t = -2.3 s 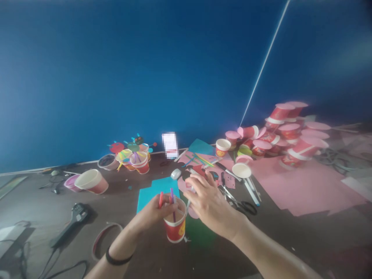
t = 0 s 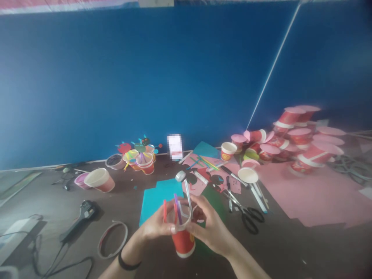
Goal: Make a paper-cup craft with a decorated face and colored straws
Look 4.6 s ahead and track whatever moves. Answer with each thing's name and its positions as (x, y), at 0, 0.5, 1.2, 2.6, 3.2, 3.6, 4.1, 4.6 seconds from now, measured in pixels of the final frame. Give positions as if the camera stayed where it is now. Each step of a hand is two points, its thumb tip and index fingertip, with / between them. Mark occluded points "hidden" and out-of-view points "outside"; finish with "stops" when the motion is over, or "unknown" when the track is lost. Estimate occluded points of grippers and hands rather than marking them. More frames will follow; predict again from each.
red paper cup with colored straws: (183, 233) (184, 246) (185, 248) (194, 240) (190, 248) (188, 251) (188, 246) (190, 250)
black-handled scissors: (245, 212) (245, 212) hidden (244, 210) (237, 219) (237, 219) (247, 212) (248, 212)
left hand: (175, 231)/(190, 201) (173, 248)/(194, 211) (179, 245)/(196, 212) (189, 236)/(202, 211) (187, 244)/(203, 219) (184, 256)/(201, 225) (183, 249)/(202, 219) (187, 251)/(204, 225)
right hand: (186, 224)/(186, 196) (188, 241)/(188, 204) (224, 219)/(221, 202) (251, 215)/(250, 211) (198, 199)/(200, 204) (200, 201)/(200, 204) (253, 221)/(253, 217) (261, 221)/(259, 217)

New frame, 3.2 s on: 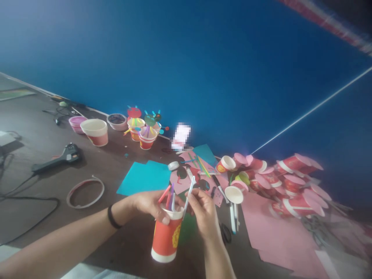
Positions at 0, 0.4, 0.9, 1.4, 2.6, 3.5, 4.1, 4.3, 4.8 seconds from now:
red paper cup with colored straws: (166, 235) (164, 237) (164, 232) (165, 236) (171, 246) (181, 241) (177, 235) (177, 232) (178, 242)
black-handled scissors: (221, 229) (221, 229) (219, 224) (219, 225) (221, 243) (235, 254) (219, 247) (217, 245) (209, 234)
left hand: (166, 230)/(186, 214) (160, 240)/(183, 219) (160, 233)/(185, 214) (163, 237)/(185, 219) (173, 248)/(191, 238) (187, 243)/(205, 243) (185, 238)/(197, 232) (185, 241)/(193, 235) (189, 250)/(196, 246)
right hand: (189, 194)/(187, 199) (190, 197)/(187, 199) (221, 234)/(222, 230) (227, 237)/(226, 233) (218, 258)/(222, 249) (228, 261)/(238, 259) (222, 272)/(226, 260) (219, 267)/(224, 259) (210, 253)/(218, 243)

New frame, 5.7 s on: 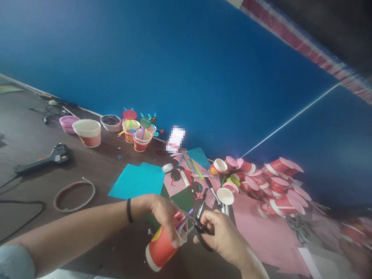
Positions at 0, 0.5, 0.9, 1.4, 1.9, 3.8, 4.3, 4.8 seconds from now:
red paper cup with colored straws: (163, 246) (157, 216) (155, 202) (155, 182) (152, 164) (136, 156) (135, 157) (127, 153)
black-handled scissors: (196, 225) (214, 222) stops
left hand: (171, 254)/(184, 243) (154, 209)/(171, 197) (153, 200)/(167, 187) (155, 180)/(161, 160) (153, 168)/(150, 150) (139, 148)/(140, 146) (135, 148)/(135, 145) (128, 145)/(124, 137)
right hand: (195, 237)/(205, 234) (215, 228)/(219, 232) (173, 210)/(182, 188) (156, 189)/(171, 171) (152, 171)/(165, 159) (145, 154)/(143, 154) (143, 153)/(142, 148) (136, 150)/(135, 142)

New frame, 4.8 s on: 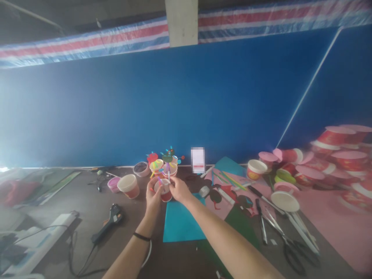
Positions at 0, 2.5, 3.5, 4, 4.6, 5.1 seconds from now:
red paper cup with colored straws: (164, 191) (157, 192) (160, 199) (179, 209) (200, 222) (208, 227)
left hand: (163, 184)/(157, 177) (165, 196)/(154, 182) unknown
right hand: (170, 185)/(167, 178) (162, 185)/(163, 181) (164, 199)/(168, 191) (185, 203)/(187, 200) (208, 214)/(207, 218) (215, 221)/(217, 227)

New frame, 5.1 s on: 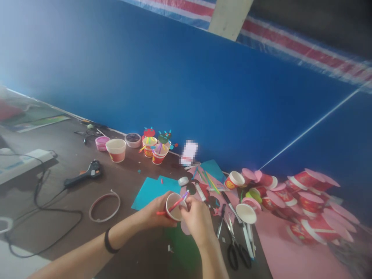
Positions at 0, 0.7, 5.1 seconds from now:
red paper cup with colored straws: (176, 208) (168, 211) (64, 245)
black hot glue gun: (86, 174) (86, 174) (121, 236)
left hand: (175, 223)/(178, 204) (165, 239)/(176, 194) outside/(85, 207)
right hand: (184, 205)/(184, 211) (174, 207)/(175, 212) (107, 252)/(112, 258)

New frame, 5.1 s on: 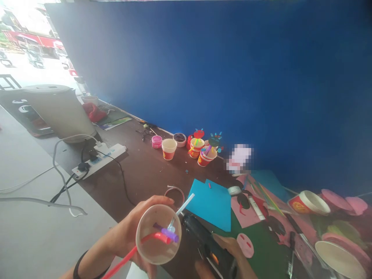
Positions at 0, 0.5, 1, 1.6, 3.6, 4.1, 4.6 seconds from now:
red paper cup with colored straws: (159, 235) (159, 232) (160, 228) (162, 226) (157, 222) (154, 225) (154, 223)
black hot glue gun: (208, 245) (205, 239) (208, 237) (207, 235) hidden hidden hidden
left hand: outside/(166, 202) outside/(167, 202) (151, 278)/(169, 199) (154, 273)/(171, 198) (139, 270)/(171, 197) (133, 243)/(167, 199) (149, 211)/(169, 201)
right hand: (195, 256)/(198, 263) (194, 258)/(195, 259) (196, 252)/(200, 252) (197, 250)/(197, 248) unknown

